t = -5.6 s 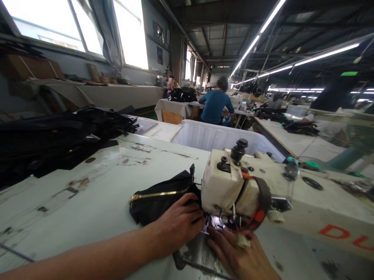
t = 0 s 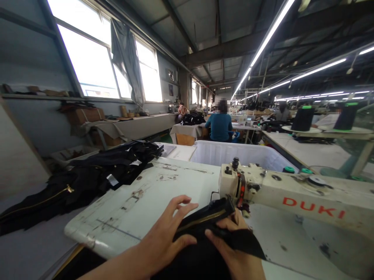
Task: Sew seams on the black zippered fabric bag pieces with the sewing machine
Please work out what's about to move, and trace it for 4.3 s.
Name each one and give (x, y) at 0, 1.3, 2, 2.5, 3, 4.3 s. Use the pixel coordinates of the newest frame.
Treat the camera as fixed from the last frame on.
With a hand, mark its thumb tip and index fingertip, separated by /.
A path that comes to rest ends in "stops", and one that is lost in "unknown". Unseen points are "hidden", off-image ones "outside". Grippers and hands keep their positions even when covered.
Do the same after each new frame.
black fabric bag piece with gold zipper and white label: (196, 247) (191, 273) (195, 258) stops
left hand: (193, 237)/(197, 207) (209, 239)/(215, 244) (225, 233)/(225, 235) (229, 250)/(227, 246) (230, 254)/(231, 232) (227, 241)/(226, 241)

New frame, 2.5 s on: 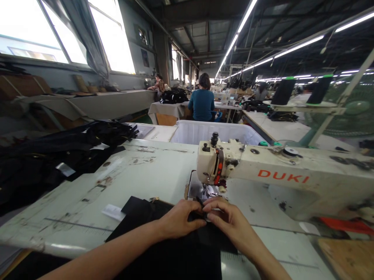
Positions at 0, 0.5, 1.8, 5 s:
black fabric bag piece with gold zipper and white label: (167, 237) (168, 238) (168, 237) (171, 231)
left hand: (205, 223)/(203, 219) (205, 227)/(208, 207) (203, 215)/(202, 216) (192, 223)/(200, 226)
right hand: (209, 213)/(205, 211) (204, 210)/(197, 211) (217, 226)/(221, 221) unknown

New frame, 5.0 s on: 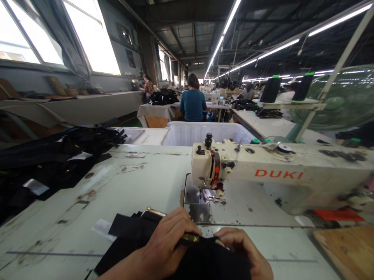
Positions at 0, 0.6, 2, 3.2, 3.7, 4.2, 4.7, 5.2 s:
black fabric bag piece with gold zipper and white label: (167, 249) (159, 250) (163, 228) (162, 230) (161, 228) (160, 225) (160, 224) (163, 208)
left hand: (190, 236)/(199, 239) (191, 229)/(198, 231) (199, 216)/(204, 211) (200, 218)/(205, 210) (200, 220)/(206, 212) (199, 221)/(207, 209) (200, 226)/(208, 208) (193, 218)/(202, 201)

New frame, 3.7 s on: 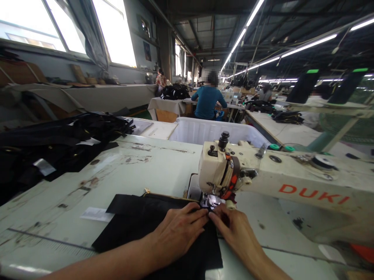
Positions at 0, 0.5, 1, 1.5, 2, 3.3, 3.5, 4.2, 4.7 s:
black fabric bag piece with gold zipper and white label: (159, 232) (158, 229) (158, 227) (163, 209) stops
left hand: (203, 230)/(210, 222) (201, 230)/(212, 219) (202, 237)/(213, 217) (194, 226)/(207, 208) (196, 228)/(208, 205) (196, 232)/(208, 206) (197, 233)/(209, 206) (198, 227)/(206, 209) (198, 227)/(207, 215)
right hand: (212, 214)/(216, 222) (213, 239)/(208, 223) (219, 227)/(211, 214) (211, 217)/(207, 205) (212, 220)/(208, 205) (213, 214)/(207, 202) (213, 215)/(207, 202) (216, 221)/(207, 209) (221, 217)/(211, 209)

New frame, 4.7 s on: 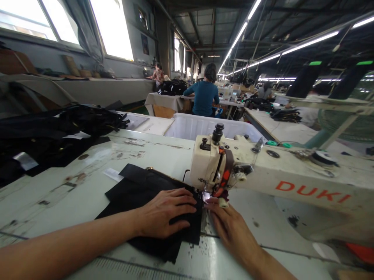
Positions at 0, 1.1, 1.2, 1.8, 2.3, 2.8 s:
black fabric bag piece with gold zipper and white label: (152, 206) (154, 195) (156, 196) stops
left hand: (189, 226)/(200, 213) (189, 215)/(200, 207) (190, 212)/(201, 206) (192, 222)/(195, 224) (193, 223)/(196, 226) (182, 219)/(193, 220)
right hand: (215, 215)/(204, 207) (215, 219)/(200, 202) (216, 219)/(201, 203) (207, 230)/(201, 227) (202, 239)/(198, 235) (203, 237)/(197, 231)

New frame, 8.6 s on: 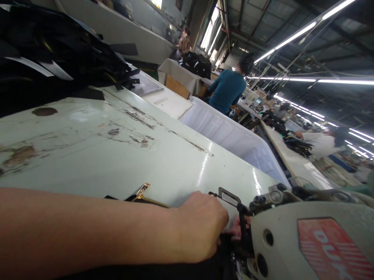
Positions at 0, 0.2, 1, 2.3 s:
black fabric bag piece with gold zipper and white label: (164, 253) (163, 259) outside (171, 274)
left hand: (219, 241)/(216, 234) (219, 239)/(217, 232) outside outside

